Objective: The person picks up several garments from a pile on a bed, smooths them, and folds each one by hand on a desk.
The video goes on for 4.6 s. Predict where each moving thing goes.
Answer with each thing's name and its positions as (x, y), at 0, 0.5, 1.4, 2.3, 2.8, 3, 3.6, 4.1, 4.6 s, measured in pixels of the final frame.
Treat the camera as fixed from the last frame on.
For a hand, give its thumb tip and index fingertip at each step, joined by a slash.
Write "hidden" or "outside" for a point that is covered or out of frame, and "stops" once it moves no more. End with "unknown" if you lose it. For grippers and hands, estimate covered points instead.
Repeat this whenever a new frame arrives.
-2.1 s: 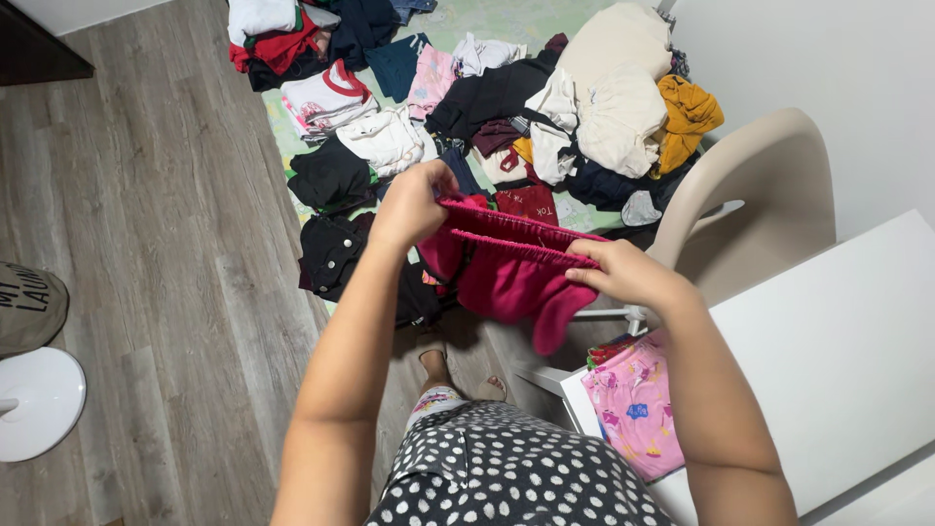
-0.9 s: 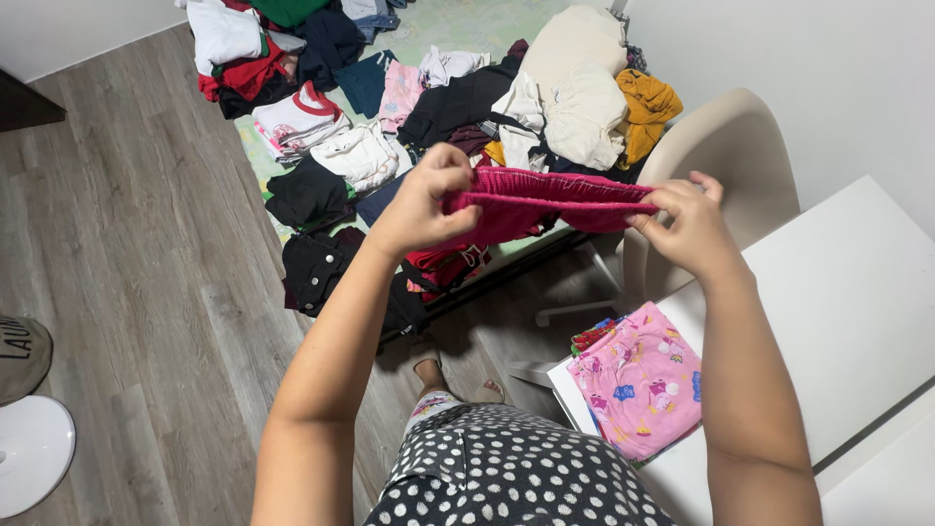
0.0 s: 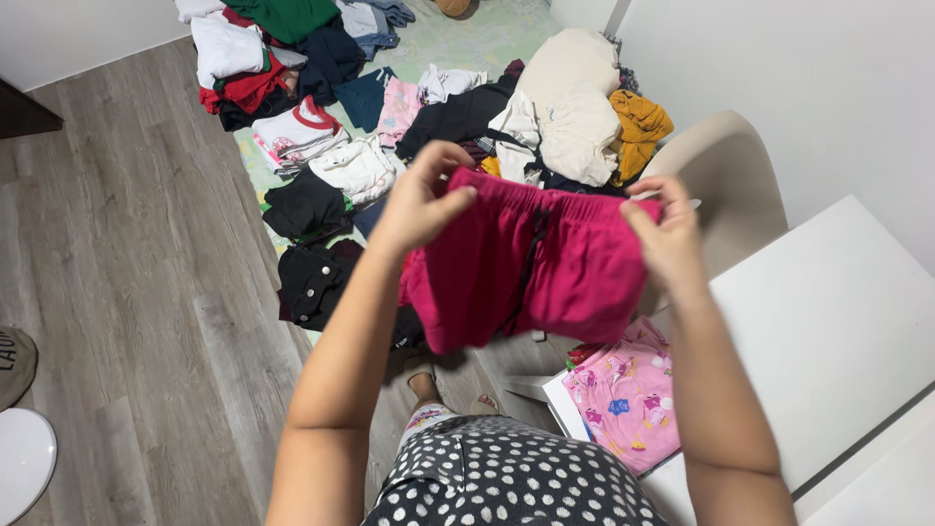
magenta shorts: (529, 263) (528, 252) (544, 299) (525, 267) (600, 297) (604, 335) (734, 366) (618, 355) (625, 361)
left hand: (474, 191)/(469, 164) (557, 254)/(560, 209) (528, 294)/(561, 237) (497, 248)/(512, 208) (523, 272)/(541, 226) (549, 296)/(572, 257) (645, 291)/(666, 280) (523, 320)/(551, 326) (529, 318)/(561, 322)
right hand: (623, 206)/(638, 191) (564, 241)/(561, 218) (534, 291)/(539, 262) (575, 285)/(548, 276) (707, 367)/(749, 345) (695, 417)/(712, 401) (741, 503)/(753, 495) (676, 416)/(662, 396) (648, 418)/(683, 423)

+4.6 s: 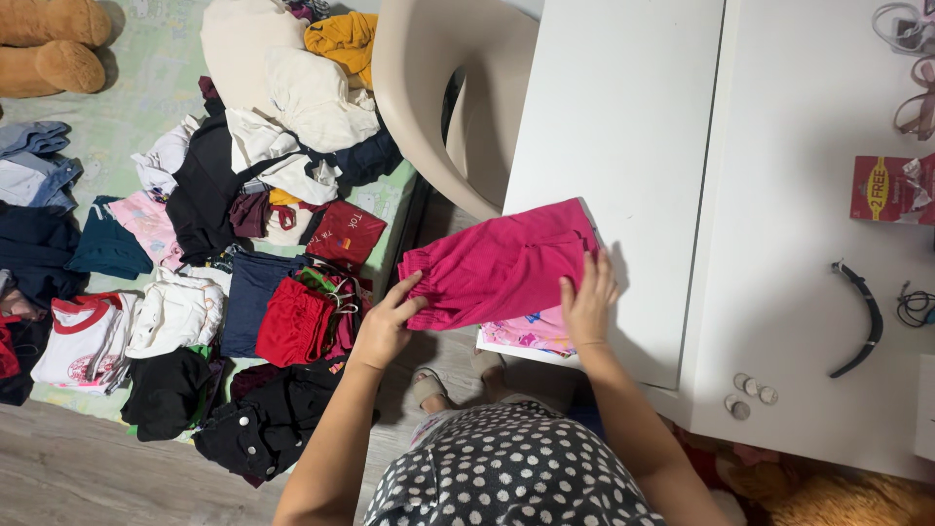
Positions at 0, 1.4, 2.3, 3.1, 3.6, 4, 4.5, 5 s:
magenta shorts: (504, 264) (551, 260) (576, 265) (424, 342) (346, 427) (297, 416) (307, 346) (310, 356)
left hand: (402, 322)/(424, 302) (548, 279)/(570, 247) (573, 264)/(569, 250) (427, 380)/(360, 364) (339, 457)/(270, 418) (298, 428)/(287, 405) (318, 366)/(327, 361) (342, 361)/(364, 352)
right hand: (564, 277)/(589, 253) (577, 256)/(585, 236) (603, 258)/(612, 228) (432, 352)/(413, 329) (357, 431)/(344, 418) (295, 343)/(297, 332) (311, 321)/(319, 294) (317, 342)/(291, 297)

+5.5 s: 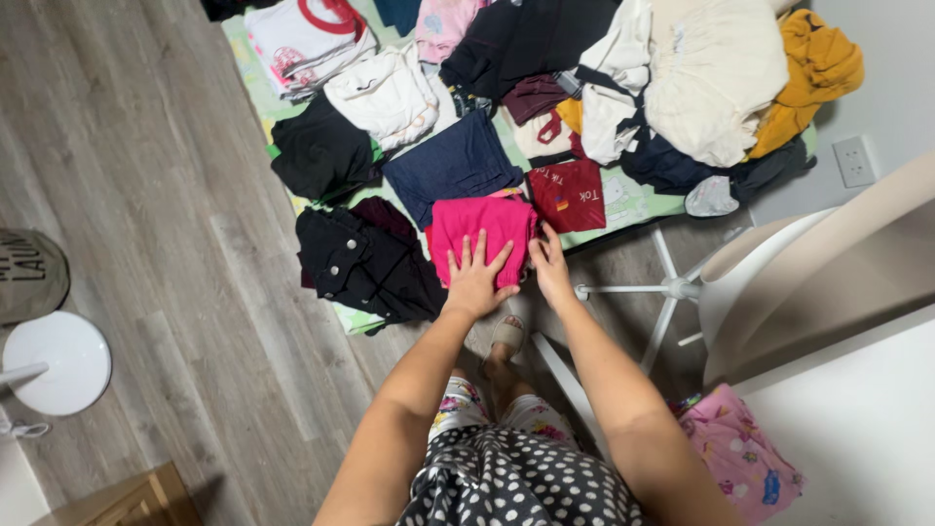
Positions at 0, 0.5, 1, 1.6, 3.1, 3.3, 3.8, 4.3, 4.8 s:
magenta shorts: (481, 235) (481, 232) (495, 237) (466, 231) (423, 237) (423, 236) (418, 236) (415, 239) (425, 235)
dark red TikTok garment: (567, 194) (557, 195) (586, 199) stops
stack of red, green and black shorts: (434, 241) (434, 241) (434, 241) (511, 246) (465, 243) (465, 241) (463, 240) (462, 247) (478, 241)
left hand: (519, 290)/(511, 240) (512, 270)/(508, 234) (505, 264)/(503, 238) (472, 278)/(481, 227) (438, 278)/(421, 233) (436, 278)/(421, 234) (434, 278)/(416, 235) (433, 281)/(418, 241) (445, 273)/(433, 234)
right hand: (530, 245)/(546, 225) (570, 213)/(603, 201) (602, 202)/(610, 200) (515, 267)/(515, 255) (489, 252)/(502, 248) (490, 248)/(505, 238) (485, 251)/(498, 241) (505, 226)/(501, 227) (504, 214)/(476, 219)

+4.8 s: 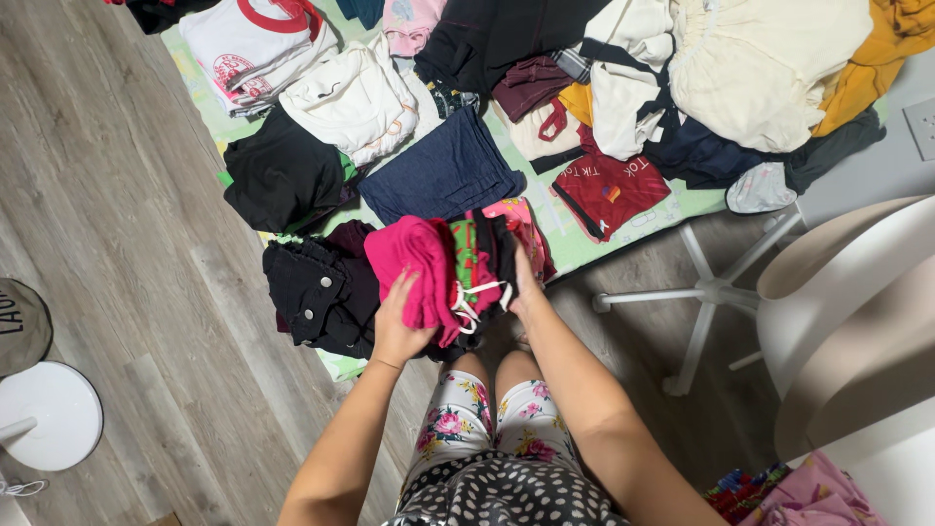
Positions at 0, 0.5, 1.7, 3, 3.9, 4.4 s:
magenta shorts: (412, 267) (605, 180) (640, 165) stops
light pink printed garment: (811, 498) (811, 498) (811, 498) (811, 498) (760, 515) (528, 394)
stack of red, green and black shorts: (478, 267) (619, 259) (606, 214) stops
left hand: (438, 317)/(417, 271) (570, 244)/(634, 192) (606, 210)/(662, 174) (629, 240)/(651, 179) outside/(734, 500) (507, 435)/(503, 397)
right hand: (508, 231)/(474, 238) (642, 197)/(606, 178) (639, 205)/(687, 173) (654, 256)/(721, 247) outside (599, 377)/(609, 345)

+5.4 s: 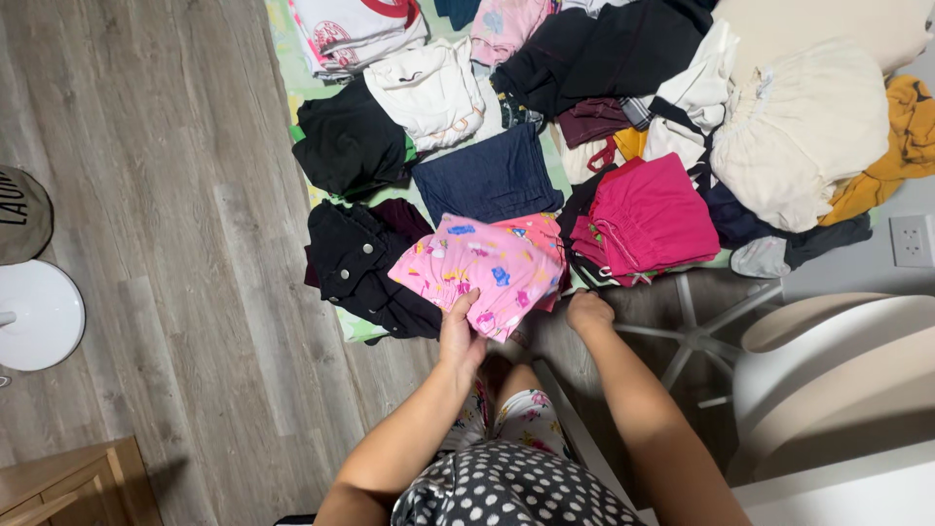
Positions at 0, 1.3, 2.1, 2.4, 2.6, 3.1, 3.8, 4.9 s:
light pink printed garment: (478, 272) (466, 276) hidden hidden hidden (490, 293) (463, 290) (466, 256)
coral cartoon-print shorts: (535, 238) (579, 296) (512, 268) (507, 267) (492, 273) (456, 260) (427, 266) (425, 260)
red multicolored floral garment: hidden hidden hidden hidden hidden (528, 271) (513, 270) (503, 261)
left hand: (476, 295)/(466, 276) (465, 297)/(456, 285) (466, 251)/(480, 260) (481, 283)/(447, 257) (518, 279)/(486, 265) (473, 281)/(466, 273) (446, 286)/(439, 274) (457, 295)/(453, 271)
right hand: (577, 300)/(582, 291) (585, 311)/(607, 289) (531, 287)/(542, 268) (537, 268)/(543, 259) (513, 283)/(533, 259) (500, 290)/(514, 261) (515, 288)/(518, 277) (487, 286)/(499, 281)

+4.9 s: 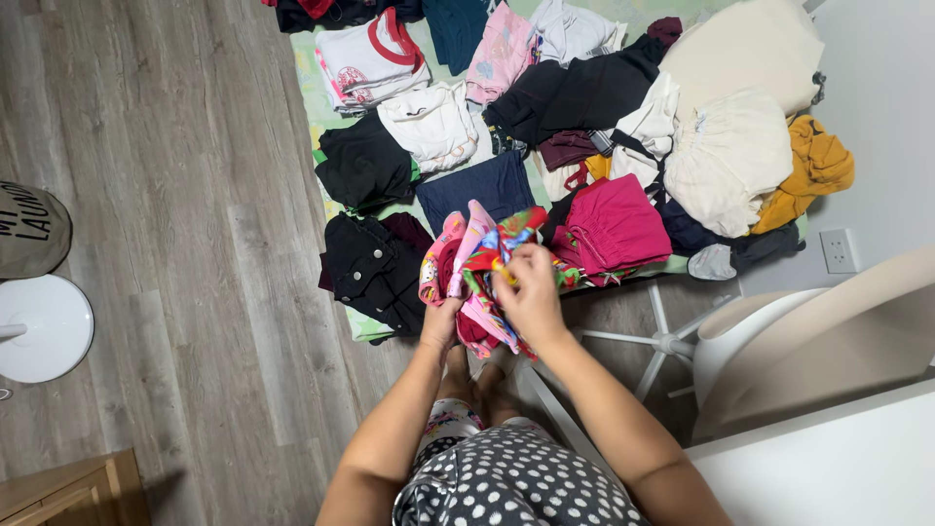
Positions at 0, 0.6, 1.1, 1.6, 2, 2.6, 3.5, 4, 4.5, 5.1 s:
light pink printed garment: (472, 263) (504, 254) (499, 233) (537, 204) hidden hidden hidden hidden hidden hidden
coral cartoon-print shorts: (440, 264) (473, 262) (478, 256) (496, 257) (496, 254) (503, 251) stops
red multicolored floral garment: (505, 263) (528, 302) (524, 266) hidden hidden hidden hidden hidden hidden hidden
large black garment: (573, 92) (573, 92) (573, 92) (573, 92) (573, 92) (573, 92) outside outside outside outside
left hand: (465, 295)/(461, 275) (492, 310)/(476, 284) (501, 305)/(479, 273) (508, 287)/(520, 265) (505, 290)/(514, 255) (477, 282)/(478, 269) (563, 156)/(562, 151) (576, 118)/(566, 90) (548, 30)/(542, 24) (553, 73)/(548, 69)
right hand: (500, 275)/(509, 270) (525, 248)/(508, 259) (537, 243)/(516, 248) (534, 250)/(511, 243) (516, 268)/(526, 247) (502, 282)/(504, 259) (557, 121)/(548, 100) (573, 107)/(570, 90) (598, 97)/(623, 61) (620, 103)/(630, 72)

